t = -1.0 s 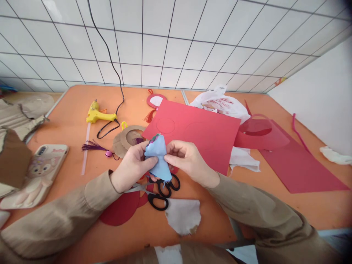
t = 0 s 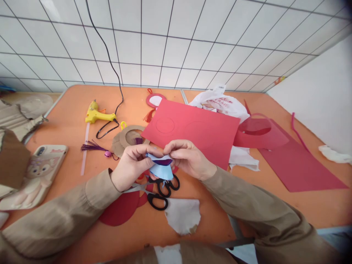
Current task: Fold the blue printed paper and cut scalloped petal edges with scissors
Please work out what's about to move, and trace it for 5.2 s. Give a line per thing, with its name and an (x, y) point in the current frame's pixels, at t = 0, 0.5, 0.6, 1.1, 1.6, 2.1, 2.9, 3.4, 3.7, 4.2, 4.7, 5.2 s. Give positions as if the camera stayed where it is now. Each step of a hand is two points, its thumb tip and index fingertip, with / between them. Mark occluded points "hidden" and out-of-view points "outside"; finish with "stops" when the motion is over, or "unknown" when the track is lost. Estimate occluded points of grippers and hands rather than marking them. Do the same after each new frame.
light blue printed paper: (161, 166) (163, 166) (163, 166) (162, 163) (160, 163) (160, 163) (158, 177) (156, 169) (164, 146) (158, 152) (161, 152) (162, 149)
left hand: (163, 159)/(161, 158) (157, 163)/(163, 161) (156, 161)/(164, 160) (154, 159)/(161, 157) (153, 159)/(161, 156) (155, 159)/(163, 157) (170, 163)/(159, 169) (166, 155)/(156, 162) (155, 139)/(153, 170) (169, 158)/(155, 172) (166, 156)/(152, 172) (167, 157)/(163, 159)
right hand: (170, 155)/(166, 153) (165, 148)/(168, 166) (163, 151)/(170, 167) (163, 149)/(168, 169) (161, 156)/(166, 168) (161, 158)/(166, 167) (165, 169)/(179, 172) (163, 163)/(175, 171) (174, 150)/(174, 158) (170, 160)/(161, 161) (160, 163)/(162, 158) (164, 157)/(173, 160)

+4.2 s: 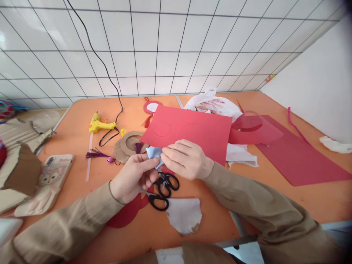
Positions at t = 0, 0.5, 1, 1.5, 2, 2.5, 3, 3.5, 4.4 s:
light blue printed paper: (155, 154) (157, 153) (157, 151) (156, 153) (158, 152) (156, 155) (154, 152) (152, 154) (139, 141)
left hand: (164, 158)/(152, 172) (161, 156)/(150, 173) (162, 157)/(160, 160) (159, 155)/(154, 158) (156, 154)/(159, 154) (166, 160)/(160, 161) (161, 156)/(156, 156) (166, 163)/(161, 157) (146, 138)/(144, 141)
right hand: (166, 160)/(159, 162) (155, 163)/(158, 159) (160, 157)/(169, 160) (160, 158)/(167, 160) (160, 157)/(166, 159) (160, 161)/(165, 162) (159, 157)/(168, 159) (158, 161)/(167, 160) (167, 180)/(165, 180)

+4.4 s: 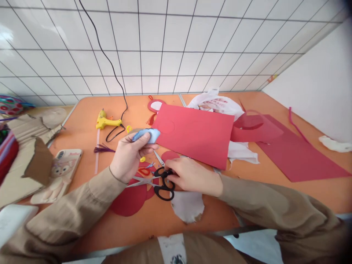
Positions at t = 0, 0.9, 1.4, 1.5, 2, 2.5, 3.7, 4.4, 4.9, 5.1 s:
light blue printed paper: (147, 136) (139, 128) (137, 127) (140, 126) (161, 114) (164, 121) (162, 132) stops
large black-handled scissors: (151, 181) (149, 187) (181, 142) (181, 126) (194, 105) (198, 108) (186, 121) (184, 122) stops
left hand: (154, 133)/(152, 136) (143, 126)/(144, 129) (146, 123)/(146, 129) (149, 123)/(148, 128) (172, 112)/(169, 117) (171, 121)/(169, 125) (167, 131)/(165, 134) (164, 131)/(163, 134) stops
right hand: (171, 175)/(170, 174) (160, 195)/(147, 179) (200, 159)/(176, 149) (197, 143)/(174, 128) (172, 130)/(182, 114) (173, 125)/(185, 107) (171, 135)/(175, 117) (167, 137)/(173, 117) stops

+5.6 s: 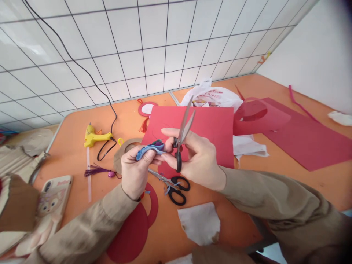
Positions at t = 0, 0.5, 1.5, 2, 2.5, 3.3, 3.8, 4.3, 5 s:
large black-handled scissors: (179, 142) (185, 154) (188, 134) (178, 139) (178, 142) (179, 128) (181, 130) (177, 134) (178, 134)
left hand: (156, 150)/(157, 151) (162, 155)/(159, 155) (161, 155)/(157, 151) (164, 154)/(159, 155) (167, 155)/(162, 157) (170, 157)/(166, 161) (161, 150)/(157, 154) (169, 157)/(160, 153) (167, 154)/(161, 155)
right hand: (164, 152)/(160, 134) (166, 155)/(160, 139) (165, 154)/(166, 127) (160, 161)/(159, 135) (162, 156)/(160, 139) (164, 146)/(164, 129) (163, 149)/(166, 129) (161, 152)/(162, 135) (164, 154)/(163, 137)

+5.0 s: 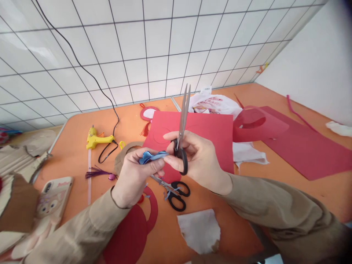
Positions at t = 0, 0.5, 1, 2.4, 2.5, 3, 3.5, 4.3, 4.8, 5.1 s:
light blue printed paper: (153, 156) (141, 147) stops
large black-handled scissors: (180, 139) (170, 147) (161, 162) stops
left hand: (169, 158)/(162, 159) (153, 145)/(146, 155) (151, 144)/(142, 156) (153, 145)/(145, 154) (153, 145)/(145, 154) (152, 145)/(144, 155) stops
right hand: (165, 158)/(165, 141) (164, 172)/(161, 152) (160, 182)/(163, 174) (156, 179)/(163, 174) (155, 179)/(161, 174) (154, 179)/(163, 177) (162, 174)/(158, 174) (160, 178)/(162, 176) (158, 176)/(163, 174) (155, 180)/(159, 173)

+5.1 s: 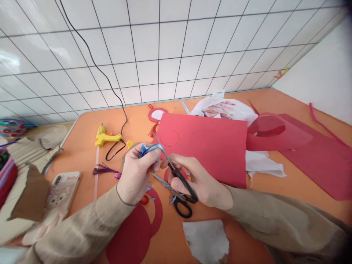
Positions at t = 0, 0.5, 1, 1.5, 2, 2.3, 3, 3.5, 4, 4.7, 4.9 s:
light blue printed paper: (151, 149) (151, 149) (151, 148) (152, 148) (151, 148) (151, 148) (147, 148) (146, 148) (145, 149) (147, 153) (153, 157)
large black-handled scissors: (171, 164) (171, 164) (171, 164) (170, 164) (170, 164) (172, 162) (171, 163) (170, 165) (169, 168) (174, 162) (186, 147)
left hand: (162, 148)/(154, 158) (162, 148)/(153, 159) (163, 149)/(155, 159) (162, 149)/(154, 159) (162, 148)/(152, 161) (163, 147)/(148, 164) (160, 149)/(145, 162) (157, 150)/(145, 162) (157, 153)/(141, 163) (156, 155)/(142, 165) (164, 163)/(153, 169)
right hand: (165, 183)/(168, 176) (165, 180)/(167, 175) (167, 180)/(168, 176) (171, 181)/(168, 177) (169, 181)/(167, 174) (166, 181)/(168, 174) (165, 184)/(169, 177) (169, 185)/(168, 179) (168, 187)/(167, 181) (168, 186)/(169, 172) (169, 177)/(174, 154)

